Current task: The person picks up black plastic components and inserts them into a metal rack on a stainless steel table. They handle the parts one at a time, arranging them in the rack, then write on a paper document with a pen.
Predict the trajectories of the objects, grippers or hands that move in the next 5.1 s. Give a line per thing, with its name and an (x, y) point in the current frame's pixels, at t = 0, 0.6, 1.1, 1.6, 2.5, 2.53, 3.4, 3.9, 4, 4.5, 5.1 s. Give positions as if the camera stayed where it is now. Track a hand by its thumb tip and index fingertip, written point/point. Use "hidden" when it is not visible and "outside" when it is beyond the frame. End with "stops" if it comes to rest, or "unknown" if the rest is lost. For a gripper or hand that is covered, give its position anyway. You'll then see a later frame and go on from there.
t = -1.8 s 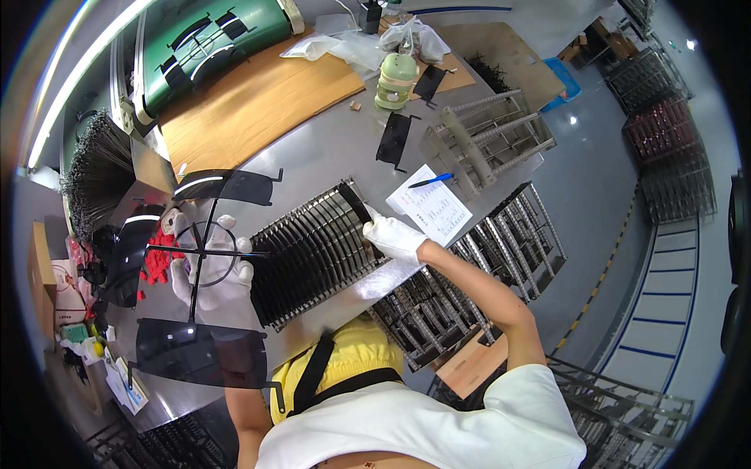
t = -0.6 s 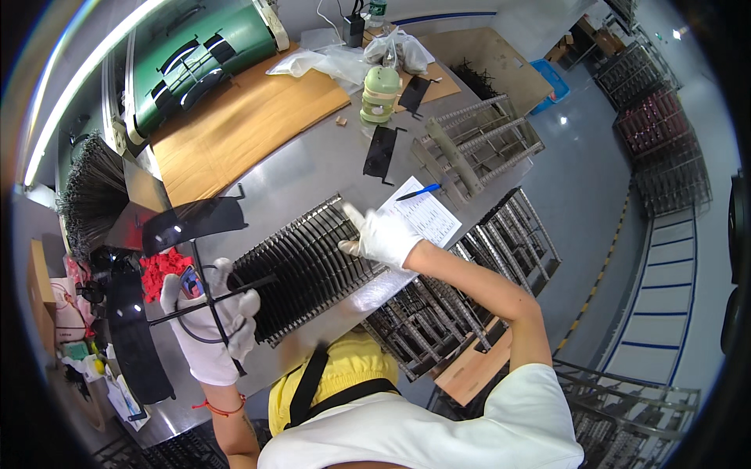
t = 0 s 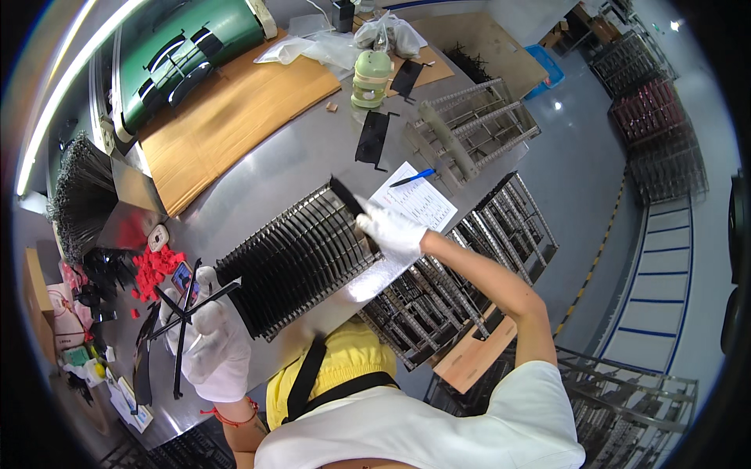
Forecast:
metal slotted rack: (298, 258) (298, 258) (298, 258) (298, 258) (298, 258) (298, 258) (299, 252) (300, 246) (300, 245) stops
black cross-and-ring plastic sprue: (185, 315) (225, 292) (195, 276) (290, 236) (35, 186) (35, 186) hidden hidden hidden hidden hidden
curved black plastic plate: (143, 358) (262, 236) (351, 200) hidden hidden hidden hidden hidden hidden hidden hidden
thin metal rod: hidden hidden hidden hidden (30, 262) (30, 262) (209, 364) (218, 360) (225, 348) (271, 314) (309, 283)
left hand: (164, 301)/(197, 275) (233, 256)/(197, 253) (195, 286)/(164, 287) (306, 275)/(264, 240) unknown
right hand: (360, 218)/(352, 192) (288, 271)/(262, 225) (368, 225)/(370, 221) (331, 239)/(326, 240) (413, 114)/(396, 132) (404, 117)/(387, 135) (263, 316)/(232, 298) (273, 318)/(242, 305) (273, 319)/(242, 305) (270, 319)/(241, 306) (322, 267)/(294, 247)

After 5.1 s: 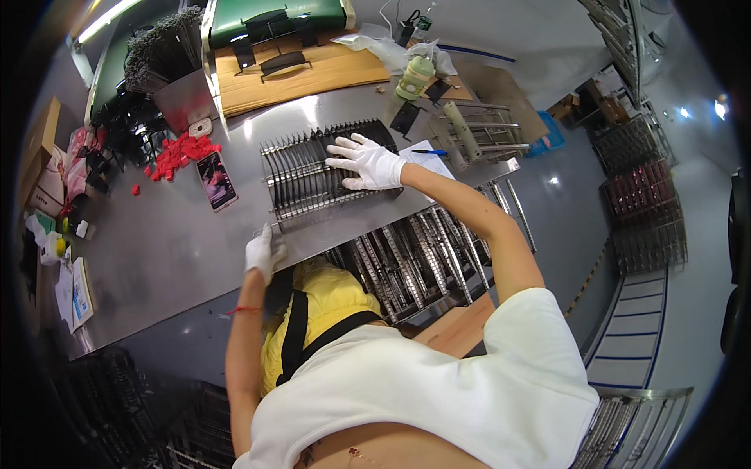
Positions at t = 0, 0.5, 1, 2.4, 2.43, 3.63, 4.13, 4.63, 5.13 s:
metal slotted rack: (330, 172) (329, 173) (335, 180) (332, 180) (331, 179) (334, 198) (316, 204) (308, 201) (308, 211)
thin metal rod: hidden hidden hidden (220, 167) (215, 167) (309, 163) hidden hidden hidden
left hand: (269, 226)/(276, 232) (288, 231)/(273, 228) (267, 230)/(265, 232) (188, 171)/(197, 170) (190, 167)/(200, 167) (252, 175)/(256, 176) (240, 179)/(243, 180) (226, 186)/(237, 185) (233, 186)/(243, 185)
right hand: (348, 182)/(331, 159) (375, 155)/(368, 132) (394, 195)/(399, 180) (294, 143)/(280, 134) (287, 149)/(271, 139) (339, 132)/(329, 133) (365, 117)/(363, 128) (358, 137)/(353, 140) (366, 106)/(370, 104)

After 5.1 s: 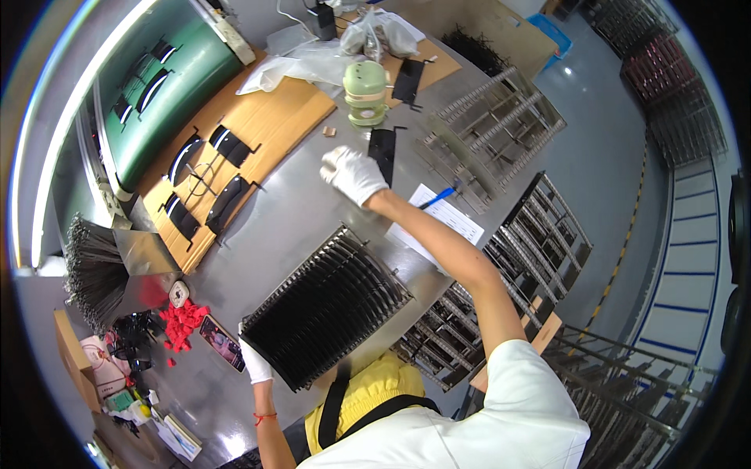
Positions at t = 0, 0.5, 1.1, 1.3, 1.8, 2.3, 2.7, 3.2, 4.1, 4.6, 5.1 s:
metal slotted rack: (325, 308) (331, 305) (309, 280) (259, 263) (277, 305) (291, 285) (273, 267) stops
blue pen: (437, 198) (437, 198) (437, 198) (437, 198) (437, 198) (424, 205) (439, 204) (414, 203) (469, 322) (464, 327) (428, 330)
filled-in white paper form: (438, 227) (438, 227) (438, 227) (438, 227) (438, 227) (438, 227) (438, 227) (432, 234) (394, 289) (395, 289) (385, 296)
left hand: (243, 328)/(250, 319) (304, 386)/(311, 389) (344, 313)/(343, 299) (255, 288)/(262, 305) (283, 315)/(300, 319) (302, 297)/(296, 299) (345, 284)/(343, 267) (418, 275)/(421, 262) (413, 324)/(407, 291) (411, 322)/(410, 292) (401, 305)/(393, 299)
right hand: (322, 172)/(326, 160) (329, 150)/(330, 157) (388, 350)/(375, 330) (341, 393)/(328, 380) (310, 326)/(309, 317) (433, 210)/(426, 199) (434, 206)/(440, 172) (417, 208)/(422, 188) (456, 310)/(463, 297) (452, 315)/(456, 303) (420, 315)/(424, 306)

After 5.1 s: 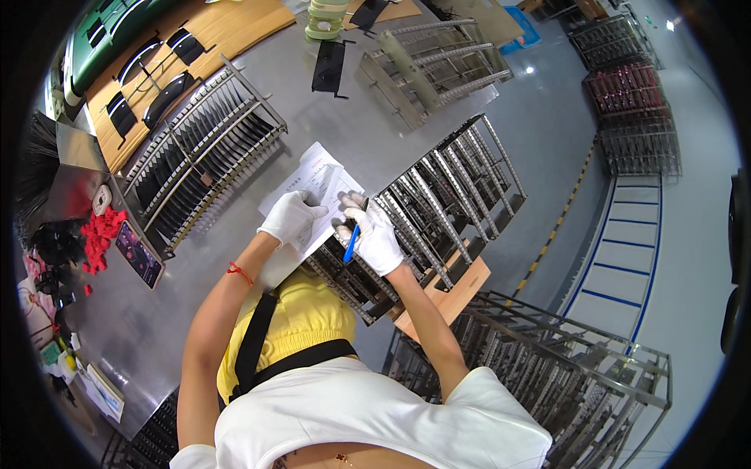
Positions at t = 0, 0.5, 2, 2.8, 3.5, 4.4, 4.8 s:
blue pen: (352, 243) (355, 239) (334, 221) (332, 196) (318, 186) stops
filled-in white paper form: (309, 204) (311, 200) (249, 181) (237, 246) stops
left hand: (325, 213)/(317, 209) (334, 229)/(319, 217) (228, 189)/(227, 189) (270, 271)/(264, 265) (291, 244)/(288, 241) stops
right hand: (344, 225)/(350, 213) (347, 226)/(355, 215) (332, 205)/(336, 196) (302, 191)/(295, 192) (290, 189)/(302, 194) stops

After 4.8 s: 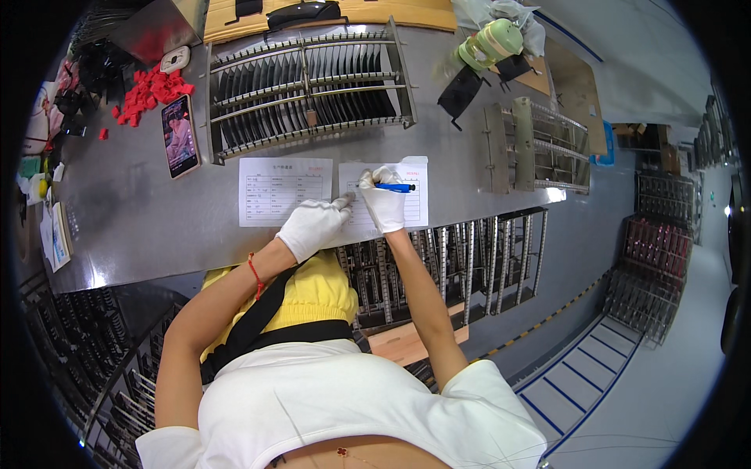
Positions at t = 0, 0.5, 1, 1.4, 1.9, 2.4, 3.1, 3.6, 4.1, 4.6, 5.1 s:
blue pen: (392, 186) (392, 186) (392, 187) (397, 193) (393, 193) (395, 193) (399, 194) stops
right hand: (365, 173)/(373, 185) (366, 173)/(375, 186) (366, 172)/(375, 186) (368, 177)/(376, 192) (368, 177)/(374, 191) (366, 179)/(374, 193) (372, 182)/(380, 195) (373, 182)/(381, 196) (378, 182)/(383, 195) stops

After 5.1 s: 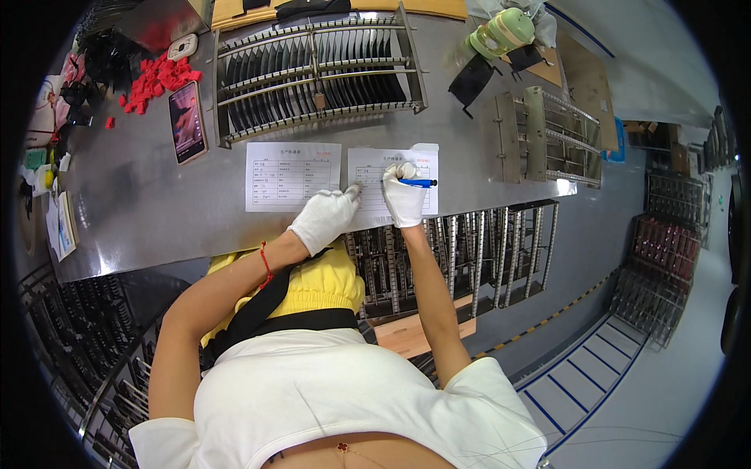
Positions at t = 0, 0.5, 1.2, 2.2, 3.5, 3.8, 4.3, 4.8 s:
blue pen: (414, 182) (406, 186) (407, 188) (408, 190) (410, 194) (405, 200) stops
right hand: (390, 171)/(395, 183) (381, 173)/(388, 187) (381, 173)/(389, 188) (381, 176)/(389, 189) (383, 182)/(388, 194) stops

